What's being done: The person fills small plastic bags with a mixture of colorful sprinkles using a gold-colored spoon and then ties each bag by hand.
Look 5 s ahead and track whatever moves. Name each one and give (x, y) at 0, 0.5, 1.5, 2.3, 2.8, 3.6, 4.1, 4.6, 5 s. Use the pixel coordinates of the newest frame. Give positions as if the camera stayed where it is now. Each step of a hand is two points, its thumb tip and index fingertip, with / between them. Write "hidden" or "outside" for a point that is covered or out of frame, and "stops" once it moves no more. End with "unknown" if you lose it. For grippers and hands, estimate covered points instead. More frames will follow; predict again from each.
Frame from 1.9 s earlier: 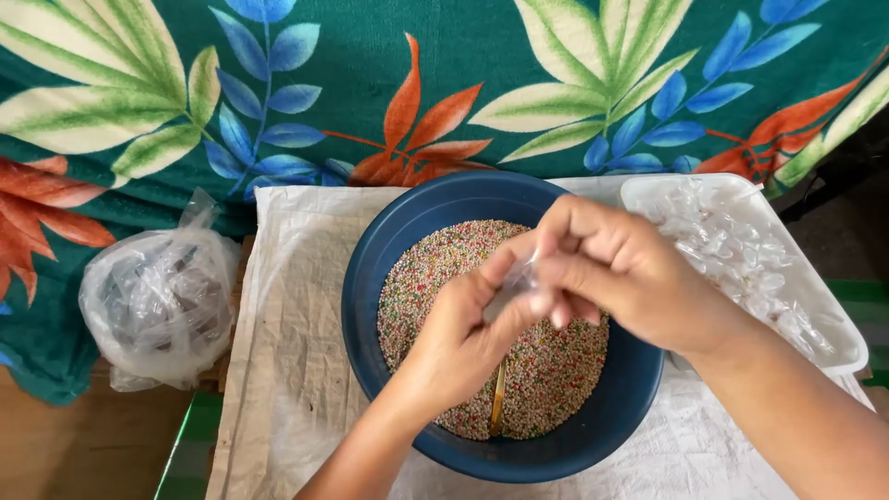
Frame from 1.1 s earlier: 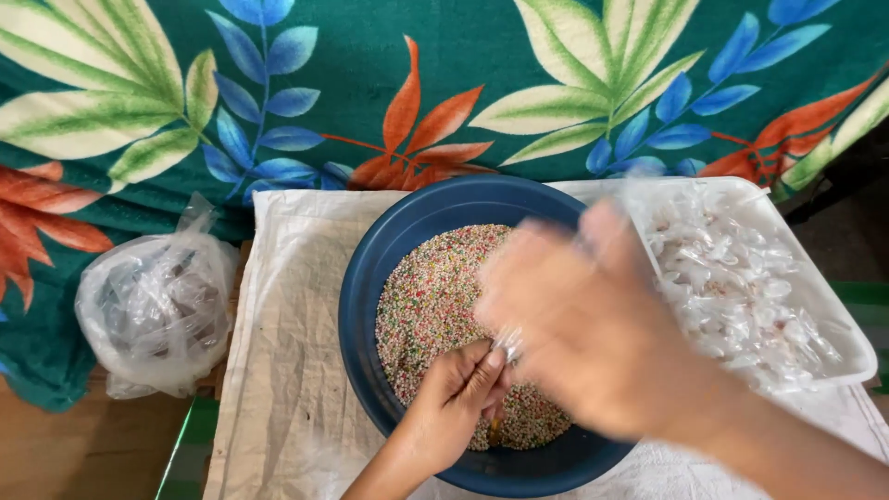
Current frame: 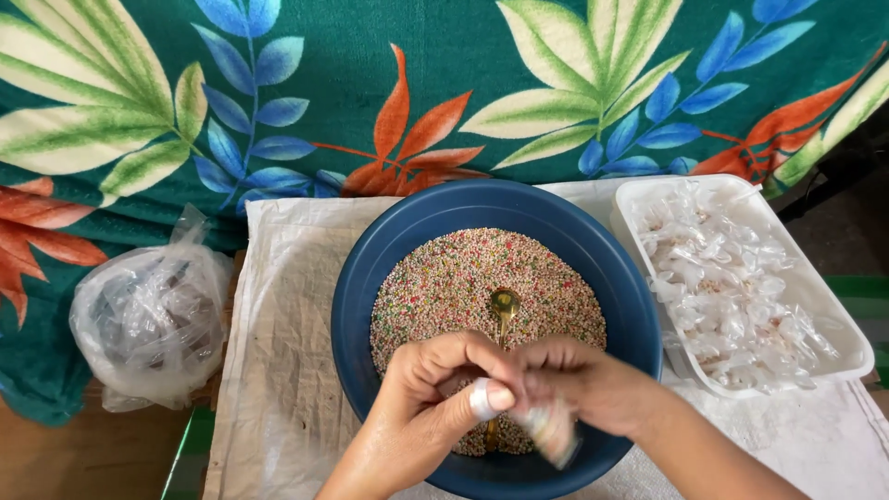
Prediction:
small clear plastic bag: (525, 412) (489, 325) (502, 331) (619, 269) hidden hidden hidden hidden hidden
small clear plastic bag: (187, 226) (187, 226) (187, 226) (187, 226) (187, 226) (169, 212) (160, 206) (488, 275) (478, 343)
left hand: (511, 390)/(514, 396) (499, 332)/(495, 329) (485, 332)/(488, 339) (492, 383)/(481, 352) (121, 323)/(119, 314) (221, 206)/(162, 215) (161, 141)/(162, 141) (475, 358)/(482, 363) (468, 314)/(478, 322)
right hand: (520, 386)/(519, 404) (493, 368)/(502, 348) (526, 357)/(522, 355) (673, 259)/(674, 248) (598, 293)/(584, 276) (534, 402)/(495, 401) (519, 404)/(493, 391) (500, 250)/(460, 238) (478, 346)/(454, 372)

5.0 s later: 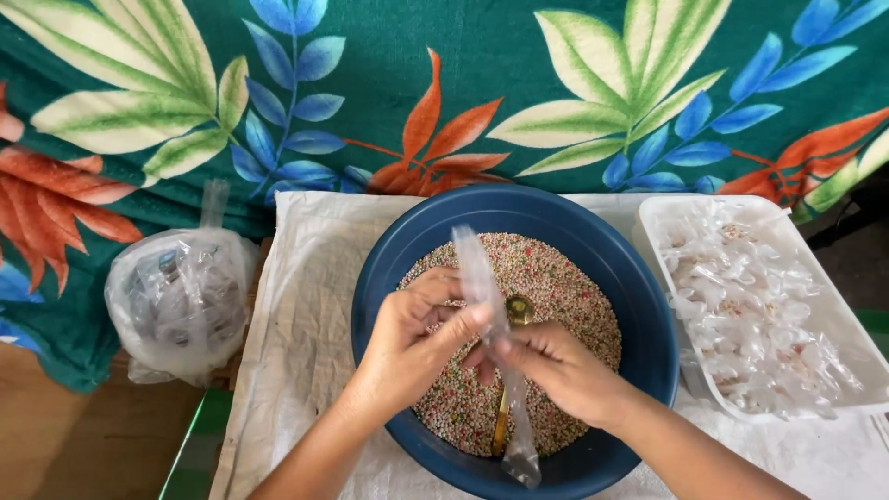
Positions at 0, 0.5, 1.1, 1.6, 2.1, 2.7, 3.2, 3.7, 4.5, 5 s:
gold-colored spoon: (507, 389) (510, 356) (522, 348) (642, 246) (633, 225) (669, 225) (567, 358) (630, 220) (516, 378) (516, 378)
small clear plastic bag: (497, 340) (443, 347) (475, 365) (487, 362) (486, 358) (482, 356) (474, 364) (478, 360) (513, 324) (505, 321)
left hand: (490, 311)/(499, 320) (445, 332)/(432, 343) (479, 363)/(474, 358) (489, 364)/(478, 343) (486, 360)/(476, 340) (499, 346)/(486, 308) (487, 347)/(474, 311) (488, 346)/(473, 304) (519, 321)/(504, 269) (489, 329)/(475, 290)
right hand: (496, 345)/(470, 369) (520, 404)/(500, 399) (551, 305)/(542, 304) (731, 182)/(711, 190) (708, 155)/(695, 170) (828, 169)/(771, 171) (594, 306)/(582, 309) (722, 151)/(701, 159) (549, 349)/(540, 261) (538, 258)/(539, 264)

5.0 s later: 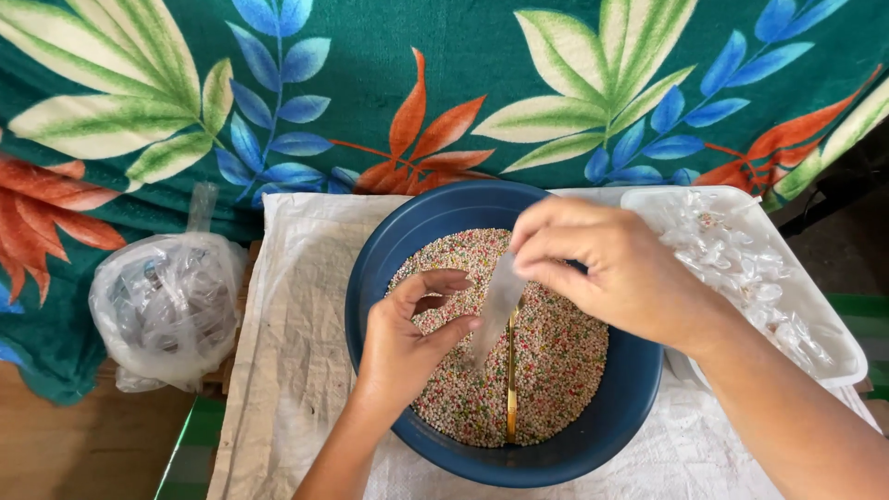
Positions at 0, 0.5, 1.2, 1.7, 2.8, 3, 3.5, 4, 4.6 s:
small clear plastic bag: (497, 308) (535, 265) (516, 277) (540, 321) (521, 365) (505, 330) (506, 303) (496, 312) (516, 328)
left hand: (482, 319)/(466, 281) (522, 285)/(523, 320) (486, 350)/(497, 387) (486, 377)/(484, 420) (537, 354)/(533, 350) (508, 341)/(512, 338) (504, 325)/(496, 328) (507, 336)/(522, 322) (529, 355)/(505, 350)
right hand: (527, 245)/(528, 251) (570, 200)/(578, 200) (534, 309)/(503, 267) (585, 233)/(585, 277) (586, 274)/(589, 341) (598, 276)/(560, 289) (511, 342)/(511, 341) (531, 329)/(517, 322) (539, 328)/(536, 331)

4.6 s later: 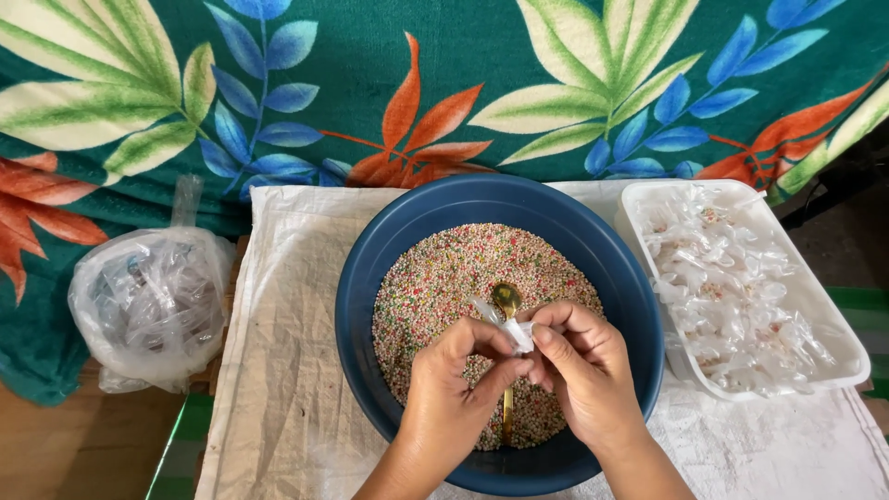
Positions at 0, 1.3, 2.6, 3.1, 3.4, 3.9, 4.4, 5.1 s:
gold-colored spoon: (507, 392) (507, 392) (510, 285) (582, 282) (687, 216) (682, 210) (665, 238) (612, 259)
small clear plastic bag: (186, 201) (186, 201) (345, 240) (470, 339) (498, 329) (498, 322) (487, 317) (472, 330)
left hand: (527, 359)/(502, 354) (143, 238)/(141, 229) (325, 254)/(322, 245) (460, 335)/(455, 330) (491, 322)/(477, 315) (490, 319)/(479, 301) (477, 320)/(469, 291) (461, 333)/(455, 295)
right hand: (538, 330)/(534, 333) (554, 386)/(505, 381) (554, 262)/(536, 265) (641, 242)/(622, 241) (789, 163)/(760, 157) (765, 153)/(736, 153) (746, 201)/(702, 210) (676, 211)/(655, 213)

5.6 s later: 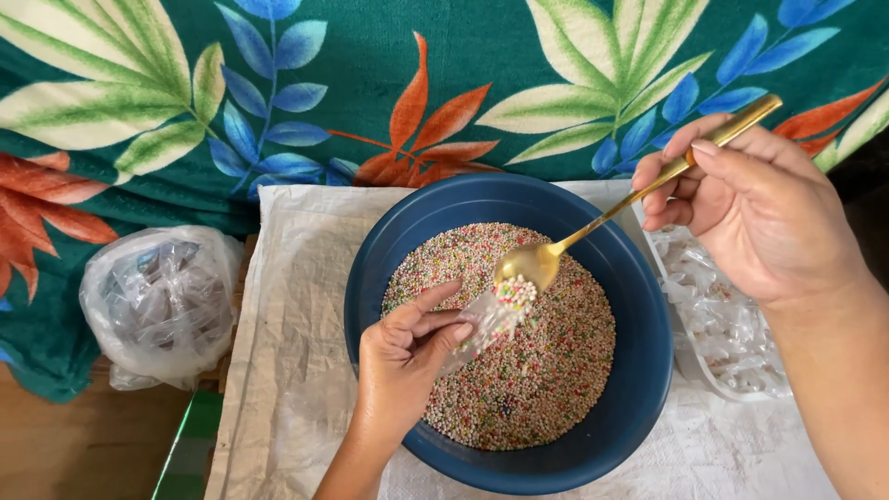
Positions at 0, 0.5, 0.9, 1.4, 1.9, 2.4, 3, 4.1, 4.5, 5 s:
gold-colored spoon: (622, 206) (562, 291) (512, 362) stops
small clear plastic bag: (479, 328) (490, 284) (514, 278) (535, 271) (521, 272) (506, 379) (499, 381) (499, 324) (490, 322) (536, 381)
left hand: (469, 332)/(457, 286) (482, 278)/(472, 233) (512, 266)/(501, 222) (517, 305)/(531, 333) (479, 350)/(490, 377) (482, 378)/(466, 406) (527, 358)/(527, 352) (504, 355)/(505, 353) (503, 346)/(506, 334) (548, 402)/(528, 388)
right hand: (700, 153)/(674, 155) (571, 367)/(547, 366) (553, 316)/(548, 239) (593, 154)/(601, 163) (594, 291)/(649, 198) (537, 388)/(563, 386) (524, 451)/(519, 485) (519, 338)/(527, 333) (517, 343)/(517, 340) (547, 357)/(560, 371)

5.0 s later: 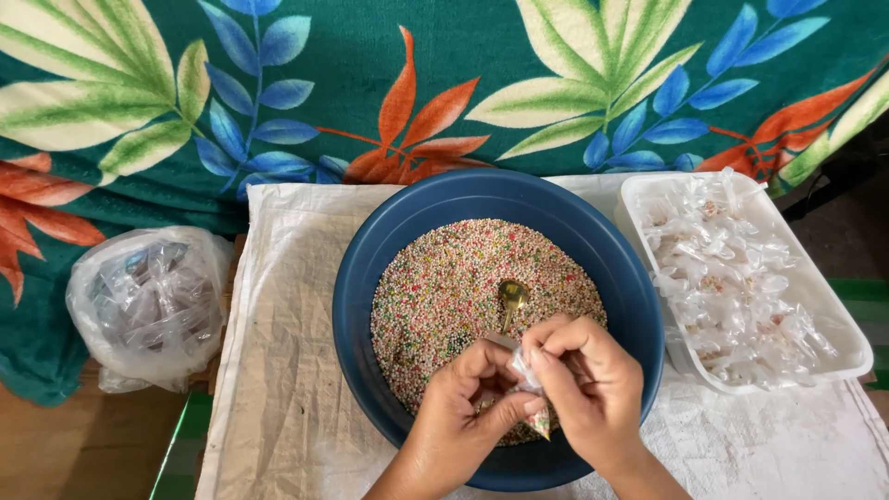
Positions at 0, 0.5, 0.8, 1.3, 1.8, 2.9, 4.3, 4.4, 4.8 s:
gold-colored spoon: (508, 317) (508, 317) (508, 317) (508, 317) (508, 317) (536, 273) (588, 228) (589, 230) (594, 241)
small clear plastic bag: (528, 378) (766, 267) hidden hidden hidden hidden hidden hidden hidden
small clear plastic bag: hidden hidden hidden (137, 254) (449, 323) (442, 331) (461, 393) (428, 463) (387, 373)
left hand: (540, 399)/(520, 385) (375, 339)/(365, 311) (110, 282)/(125, 274) (142, 249)/(142, 245) (453, 399)/(460, 404) (436, 317)/(445, 313) (479, 348)/(483, 339) (474, 340)/(491, 353) (490, 458)/(469, 450)
right hand: (538, 354)/(552, 368) (815, 257)/(793, 254) (721, 293)/(725, 273) (605, 352)/(593, 335) (451, 317)/(421, 317) (548, 251)/(533, 260) (637, 195)/(622, 197) (636, 199)/(620, 200) (643, 207)/(625, 208)

